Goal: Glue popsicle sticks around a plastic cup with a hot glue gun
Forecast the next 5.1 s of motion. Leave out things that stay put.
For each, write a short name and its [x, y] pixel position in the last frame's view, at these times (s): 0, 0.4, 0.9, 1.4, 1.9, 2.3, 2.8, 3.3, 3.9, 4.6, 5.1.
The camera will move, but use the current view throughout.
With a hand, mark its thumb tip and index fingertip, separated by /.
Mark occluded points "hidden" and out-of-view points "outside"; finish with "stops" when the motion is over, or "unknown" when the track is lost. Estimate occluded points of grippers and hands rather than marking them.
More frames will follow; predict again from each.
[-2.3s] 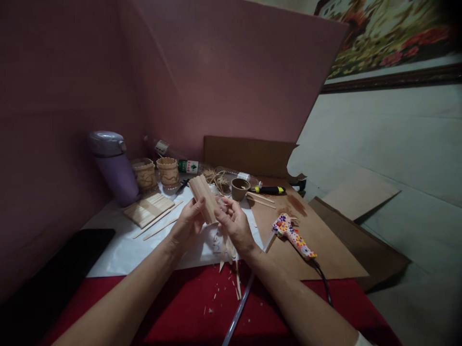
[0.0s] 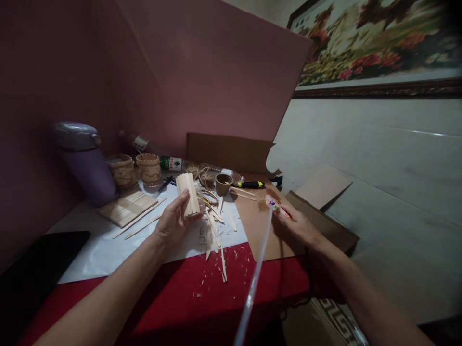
plastic cup covered with popsicle sticks: [189, 195] [191, 197] [194, 198] [198, 202] [202, 206] stops
floral hot glue gun: hidden [276, 202] [246, 214] [239, 221] [238, 224] [239, 225] [238, 225] [237, 225] [238, 223] [238, 221] [238, 219]
left hand: [191, 191]/[196, 195] [192, 193]/[198, 195] [195, 194]/[201, 197] [197, 197]/[206, 200] [200, 200]/[210, 203] stops

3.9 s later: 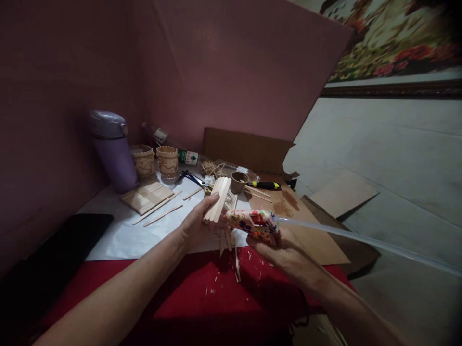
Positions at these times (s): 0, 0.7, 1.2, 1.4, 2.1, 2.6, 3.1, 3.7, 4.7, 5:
floral hot glue gun: [257, 223] [258, 219] [259, 217] [259, 216] [262, 211] [263, 209] [264, 207] [266, 205] [269, 205] [275, 199]
left hand: [220, 196]/[228, 198] [219, 196]/[228, 199] [220, 196]/[230, 200] [220, 196]/[231, 201] [220, 197]/[232, 201] [222, 196]/[232, 204] [222, 197]/[232, 205] [222, 197]/[233, 206] [222, 198]/[235, 212] [223, 199]/[233, 212]
right hand: [248, 238]/[243, 244] [249, 235]/[243, 238] [249, 232]/[244, 238] [249, 231]/[245, 235] [250, 227]/[240, 224] [253, 224]/[253, 235] [253, 222]/[260, 232] [253, 219]/[256, 227] [254, 219]/[261, 231] [261, 214]/[266, 227]

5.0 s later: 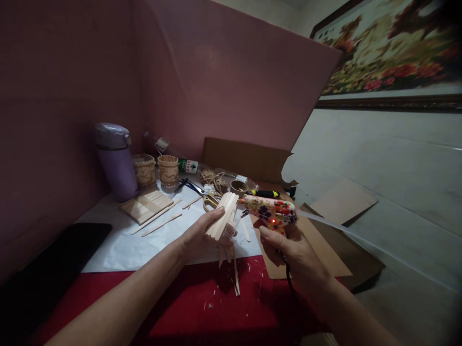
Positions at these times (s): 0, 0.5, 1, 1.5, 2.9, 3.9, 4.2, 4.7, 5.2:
plastic cup covered with popsicle sticks: [224, 218] [218, 209] [205, 198] [201, 196] [216, 207] [220, 211] [222, 213] stops
floral hot glue gun: [273, 210] [287, 211] [288, 223] [292, 230] stops
wooden popsicle stick: hidden hidden hidden hidden [236, 203] [228, 215] stops
left hand: [223, 209]/[233, 222] [217, 203]/[225, 209] [202, 191]/[215, 196] [196, 189]/[209, 194] [214, 200]/[225, 203] [226, 206]/[231, 209] [227, 207]/[230, 209] [229, 212]/[229, 208] [231, 212]/[229, 210]
right hand: [260, 225]/[265, 238] [278, 215]/[284, 226] [290, 227]/[291, 227] [232, 230]/[227, 233] [238, 190]/[242, 179] [231, 192]/[234, 189] [230, 193]/[232, 190] [229, 195]/[231, 192] [228, 196]/[230, 192]

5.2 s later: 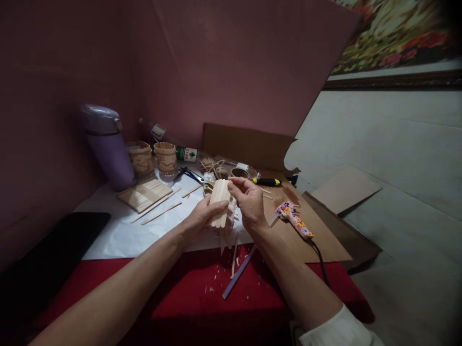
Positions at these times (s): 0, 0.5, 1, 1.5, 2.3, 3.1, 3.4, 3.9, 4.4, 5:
plastic cup covered with popsicle sticks: [222, 204] [220, 204] [196, 183] [198, 192] stops
left hand: [230, 200]/[228, 198] [230, 201]/[225, 197] [210, 187]/[195, 175] [210, 201]/[198, 184] [207, 206]/[197, 188] [208, 206]/[197, 188] [206, 206]/[197, 188] [205, 206]/[197, 188] [206, 206]/[198, 189] [207, 193]/[207, 190]
right hand: [227, 183]/[230, 179] [226, 183]/[228, 181] [237, 180]/[235, 179] [231, 187]/[224, 186] [217, 199]/[205, 182] [219, 200]/[204, 186] [219, 200]/[204, 185] [221, 200]/[205, 186] [221, 199]/[206, 187] [220, 203]/[210, 197]

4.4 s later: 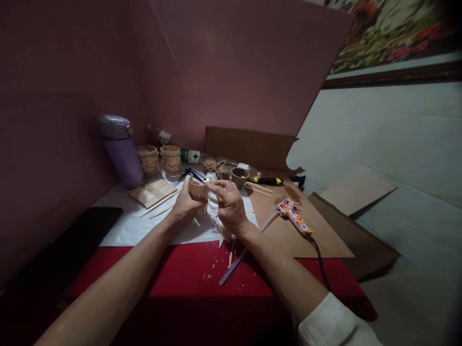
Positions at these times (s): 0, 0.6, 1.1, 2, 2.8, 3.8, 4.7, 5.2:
left hand: [206, 203]/[199, 187] [205, 189]/[207, 187] [207, 190]/[207, 185] [207, 188]/[209, 185] [208, 189]/[212, 186] stops
right hand: [219, 195]/[205, 184] [218, 198]/[209, 193] [218, 201]/[208, 196] [221, 201]/[208, 194] [213, 200]/[217, 182] [210, 200]/[217, 182] [210, 198]/[217, 179] [214, 200]/[207, 188]

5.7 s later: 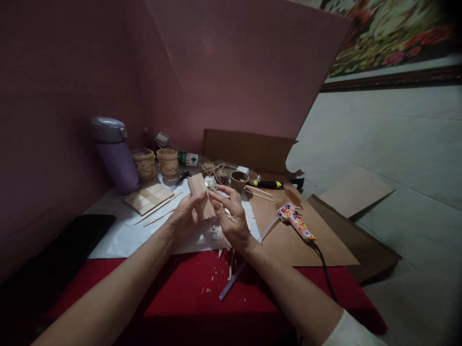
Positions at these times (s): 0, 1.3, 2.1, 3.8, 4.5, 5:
plastic cup covered with popsicle sticks: [203, 197] [204, 194] [204, 194] [204, 194] [213, 202] [215, 204]
floral hot glue gun: [294, 219] [294, 219] [294, 219] [297, 203] [250, 218] [231, 226]
left hand: [209, 193]/[214, 190] [201, 191]/[211, 187] [201, 188]/[211, 187] [199, 185]/[211, 186] [211, 192]/[221, 196] [215, 196]/[228, 202]
right hand: [215, 203]/[207, 192] [218, 202]/[214, 192] [219, 201]/[214, 194] [290, 210]/[295, 217] [252, 224]/[256, 237] [232, 234]/[251, 257]

